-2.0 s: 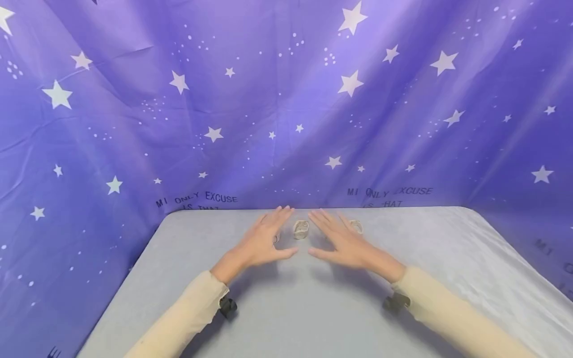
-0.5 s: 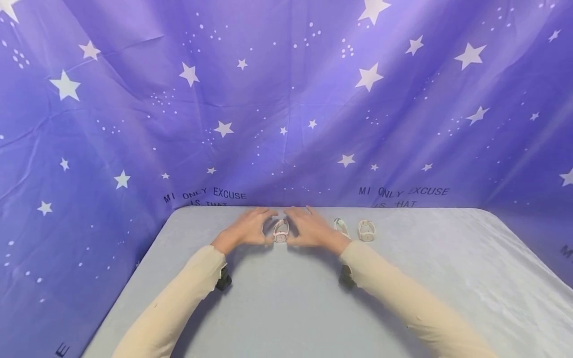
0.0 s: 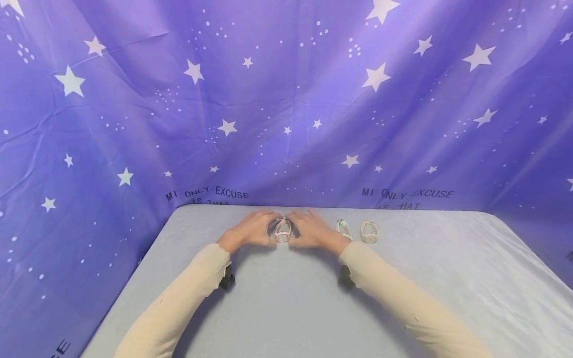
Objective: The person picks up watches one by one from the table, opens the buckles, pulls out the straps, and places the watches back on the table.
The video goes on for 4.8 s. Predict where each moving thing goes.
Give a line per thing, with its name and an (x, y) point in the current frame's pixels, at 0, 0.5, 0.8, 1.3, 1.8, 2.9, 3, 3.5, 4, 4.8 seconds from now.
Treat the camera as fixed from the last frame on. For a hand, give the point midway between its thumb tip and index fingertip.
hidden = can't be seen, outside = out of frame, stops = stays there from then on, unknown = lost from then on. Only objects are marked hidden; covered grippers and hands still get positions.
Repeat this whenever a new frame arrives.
pink wristwatch: (283, 232) (282, 231) (282, 231) (281, 231) (279, 230) (310, 231) (313, 234) (313, 239) (313, 238) (317, 236)
left hand: (282, 231) (282, 231) (283, 232) (280, 232) (278, 232) (307, 233) (309, 237) (312, 242) (312, 242) (318, 238)
right hand: (291, 228) (290, 228) (291, 229) (289, 231) (289, 232) (319, 233) (321, 236) (324, 242) (322, 240) (324, 233)

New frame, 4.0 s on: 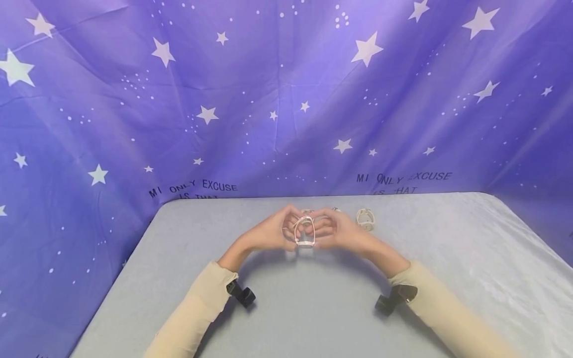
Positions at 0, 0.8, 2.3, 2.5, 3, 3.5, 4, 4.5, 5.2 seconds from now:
pink wristwatch: (304, 232) (308, 229) (310, 220) (310, 221) (309, 221) (308, 224) stops
left hand: (304, 236) (310, 231) (313, 222) (315, 221) (317, 223) (315, 226) stops
right hand: (315, 233) (317, 226) (318, 216) (319, 217) (318, 221) (318, 225) stops

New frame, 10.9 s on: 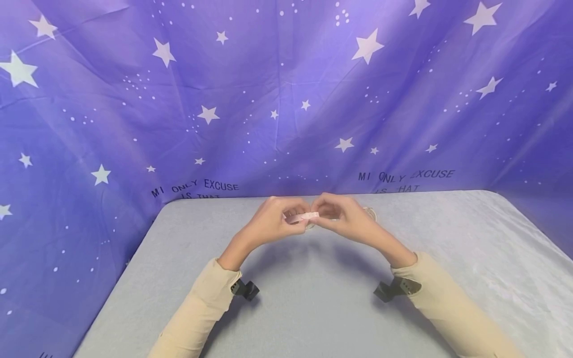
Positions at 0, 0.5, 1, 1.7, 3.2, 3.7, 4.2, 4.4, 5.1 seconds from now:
left hand: (312, 221) (310, 219) (311, 219) (307, 216) (313, 216) (312, 215) (311, 215) (312, 215) (315, 206)
right hand: (314, 220) (316, 217) (314, 217) (321, 210) (318, 206) (321, 203) (321, 203) (322, 202) (326, 198)

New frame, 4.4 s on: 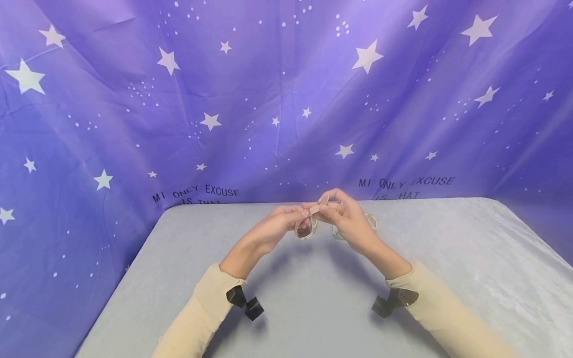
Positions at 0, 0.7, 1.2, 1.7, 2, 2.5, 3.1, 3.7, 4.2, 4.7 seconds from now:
left hand: (312, 221) (316, 212) (317, 213) (316, 218) (317, 216) (316, 216) (313, 211) stops

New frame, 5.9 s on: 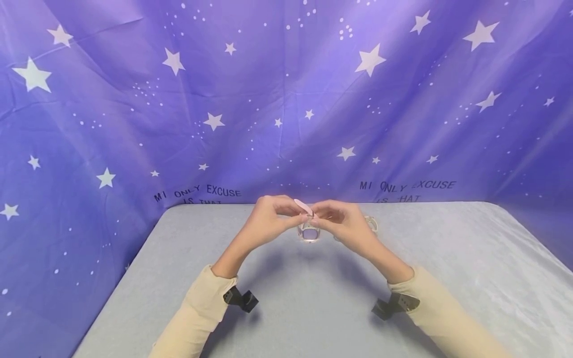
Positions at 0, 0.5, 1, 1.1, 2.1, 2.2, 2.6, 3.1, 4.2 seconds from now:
pink wristwatch: (309, 227) (310, 227) (312, 227) (312, 227) (309, 224) (308, 223) (306, 219) (289, 209) (262, 220)
left hand: (313, 219) (309, 218) (311, 219) (311, 218) (302, 201) (300, 201) (296, 196) (275, 184) (249, 204)
right hand: (314, 219) (313, 219) (316, 215) (316, 214) (328, 203) (329, 202) (330, 194) (312, 183) (280, 201)

